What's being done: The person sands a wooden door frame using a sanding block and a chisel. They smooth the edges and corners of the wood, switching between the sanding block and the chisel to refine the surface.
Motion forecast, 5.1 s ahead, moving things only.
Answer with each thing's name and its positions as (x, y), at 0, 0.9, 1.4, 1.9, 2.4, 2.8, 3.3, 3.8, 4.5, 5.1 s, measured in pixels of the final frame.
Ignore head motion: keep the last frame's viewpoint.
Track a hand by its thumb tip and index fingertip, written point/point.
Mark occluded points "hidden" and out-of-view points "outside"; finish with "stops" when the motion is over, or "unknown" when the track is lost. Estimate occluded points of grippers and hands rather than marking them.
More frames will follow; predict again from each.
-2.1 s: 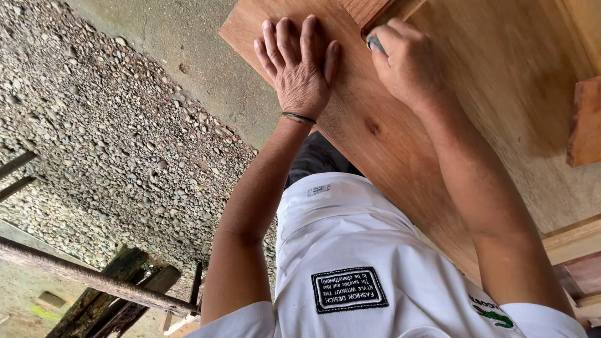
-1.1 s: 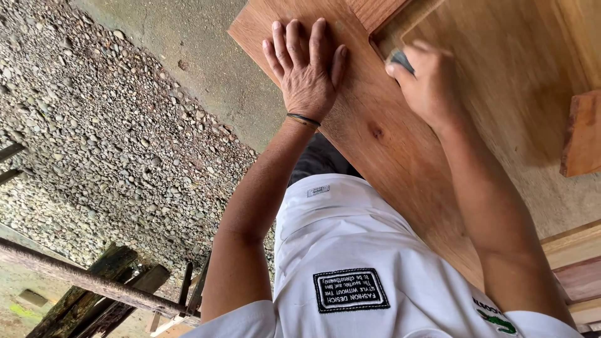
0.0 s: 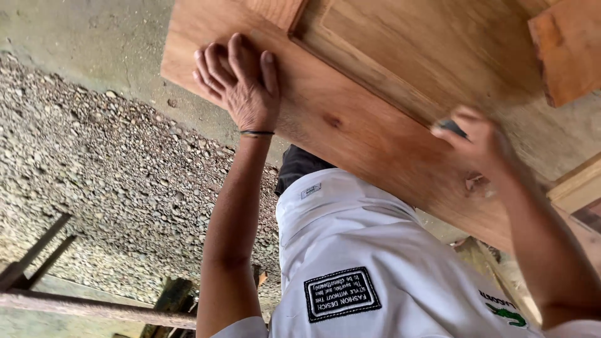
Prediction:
dark gray sandpaper piece: (452, 129) (475, 141) (537, 186) (546, 187) (494, 154) (386, 88) (382, 86) (321, 67) (368, 97) (528, 192)
left hand: (267, 55)/(232, 37) (271, 52)/(243, 35) (281, 51)/(253, 34) (280, 54)/(254, 36) (269, 54)/(238, 39) (260, 54)/(227, 39) (258, 56)/(224, 38) (257, 56)/(223, 39) (261, 56)/(225, 37) (267, 55)/(239, 37)
right hand: (437, 131)/(455, 135) (460, 140)/(482, 151) (526, 193)/(524, 187) (533, 193)/(533, 191) (482, 160)/(484, 160) (376, 94)/(390, 95) (367, 92)/(388, 92) (293, 59)/(299, 44) (350, 95)/(339, 87) (513, 194)/(508, 175)

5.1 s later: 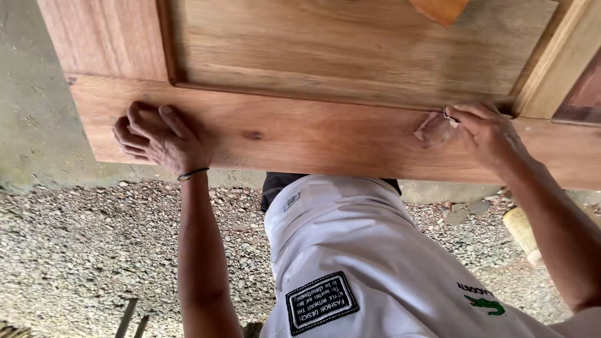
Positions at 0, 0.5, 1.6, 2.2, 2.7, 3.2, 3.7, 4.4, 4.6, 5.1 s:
dark gray sandpaper piece: (474, 116) (373, 94) (434, 94) (171, 70) (189, 80) (162, 98) (162, 98) (38, 86) (107, 110) (110, 98)
left hand: (161, 108)/(133, 105) (167, 106)/(141, 102) (156, 113)/(124, 113) (154, 113)/(119, 111) (170, 101)/(109, 92) (106, 92)/(74, 89) (100, 89)/(67, 88) (83, 110)/(54, 91) (85, 114)/(50, 91) (76, 105)/(58, 92)
right hand: (463, 124)/(447, 108) (353, 103)/(350, 105) (421, 91)/(428, 90) (174, 79)/(175, 66) (179, 82)/(187, 77) (148, 99)/(160, 99) (147, 96)/(162, 95) (46, 87)/(39, 81) (95, 107)/(108, 102) (103, 89)/(104, 82)

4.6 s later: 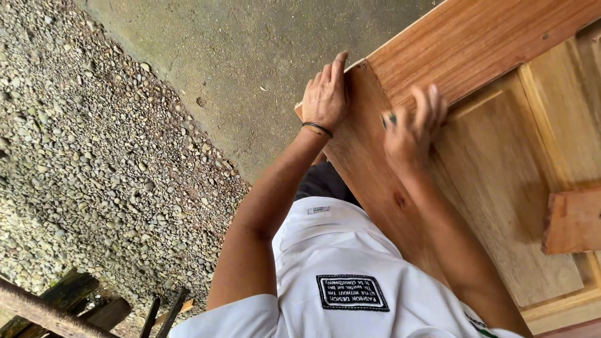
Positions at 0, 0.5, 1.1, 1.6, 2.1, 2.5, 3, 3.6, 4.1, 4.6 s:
dark gray sandpaper piece: (391, 120) (388, 109) (539, 315) (588, 315) (590, 327) outside outside outside (598, 323) outside
left hand: (339, 84)/(343, 53) (347, 78)/(342, 56) (501, 222)/(536, 187) (559, 195)/(573, 173) (563, 197)/(579, 176) (565, 195)/(581, 174) (566, 198)/(579, 178) (561, 194)/(577, 174) (558, 197)/(575, 179) (566, 198)/(578, 180)
right hand: (388, 112)/(398, 118) (389, 100)/(401, 102) (544, 307)/(541, 319) (590, 311)/outside (588, 320)/outside (596, 326)/outside (560, 333)/outside (554, 336)/outside outside outside

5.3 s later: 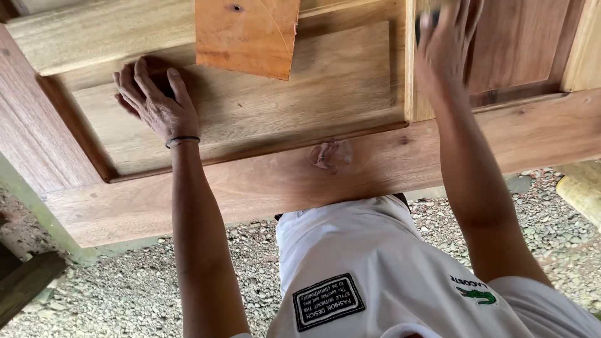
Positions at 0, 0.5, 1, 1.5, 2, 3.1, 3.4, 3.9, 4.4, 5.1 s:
dark gray sandpaper piece: (426, 25) outside (435, 26) (445, 102) (450, 99) outside (436, 12) (443, 74) outside (428, 110)
square orange wooden board with pink putty: (246, 30) (246, 30) (252, 4) outside outside stops
left hand: (170, 71)/(142, 60) (173, 74)/(142, 65) (223, 48)/(232, 57) outside (161, 10)/outside (167, 6)/outside (166, 5)/outside (166, 0)/outside outside outside
right hand: (431, 8)/outside outside (426, 16)/outside (434, 89)/(452, 62) (445, 86)/(468, 60) outside outside (443, 65)/(465, 35) outside (423, 104)/(435, 74)

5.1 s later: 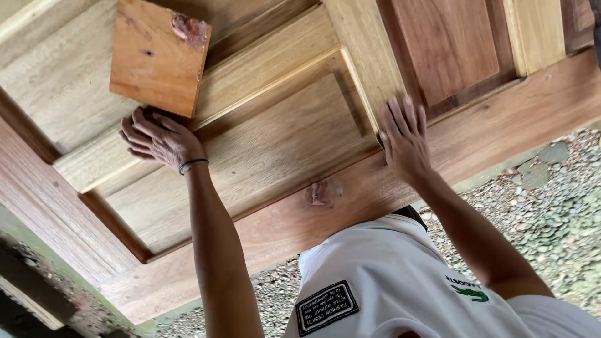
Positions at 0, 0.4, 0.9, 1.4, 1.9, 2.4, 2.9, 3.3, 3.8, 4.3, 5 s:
dark gray sandpaper piece: (383, 140) (348, 84) (339, 61) (337, 70) (363, 125) (373, 131) (381, 139) (378, 86) stops
chisel with dark blue handle: (598, 38) hidden hidden hidden hidden hidden hidden hidden hidden (555, 116) (397, 190)
left hand: (153, 116)/(139, 110) (152, 119)/(134, 112) (151, 119)/(133, 113) (152, 119)/(134, 113) (162, 119)/(142, 120) (164, 119)/(145, 120) (160, 118)/(139, 118) (157, 119)/(130, 123) (394, 168)/(376, 142) (396, 166)/(379, 144) (402, 181)/(384, 160)
right hand: (382, 132)/(384, 106) (349, 74)/(350, 44) (350, 59)/(340, 57) (343, 70)/(336, 61) (362, 128)/(366, 123) (370, 137)/(376, 132) (375, 136)/(382, 130) (398, 61)/(404, 54) unknown

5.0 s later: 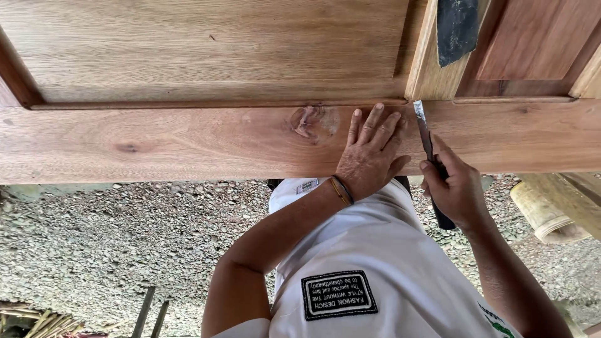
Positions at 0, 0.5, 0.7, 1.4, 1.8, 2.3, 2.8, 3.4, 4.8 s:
chisel with dark blue handle: (433, 164) (426, 167) (421, 168) (400, 164) (389, 157) (378, 145) (369, 146) (369, 149) (441, 46)
left hand: (408, 155)/(405, 123) (421, 152)/(419, 132) (420, 145)/(415, 139) (406, 128)/(408, 138) (400, 121)/(403, 128) (399, 113)/(393, 123) (393, 115)/(388, 122) (388, 117)/(390, 120) (416, 76)/(407, 76)
right hand: (427, 164)/(430, 134) (424, 160)/(421, 135) (418, 160)/(413, 134) (396, 153)/(397, 130) (393, 139)/(389, 122) (390, 125)/(380, 113) (381, 125)/(380, 108) (380, 130)/(387, 109) unknown

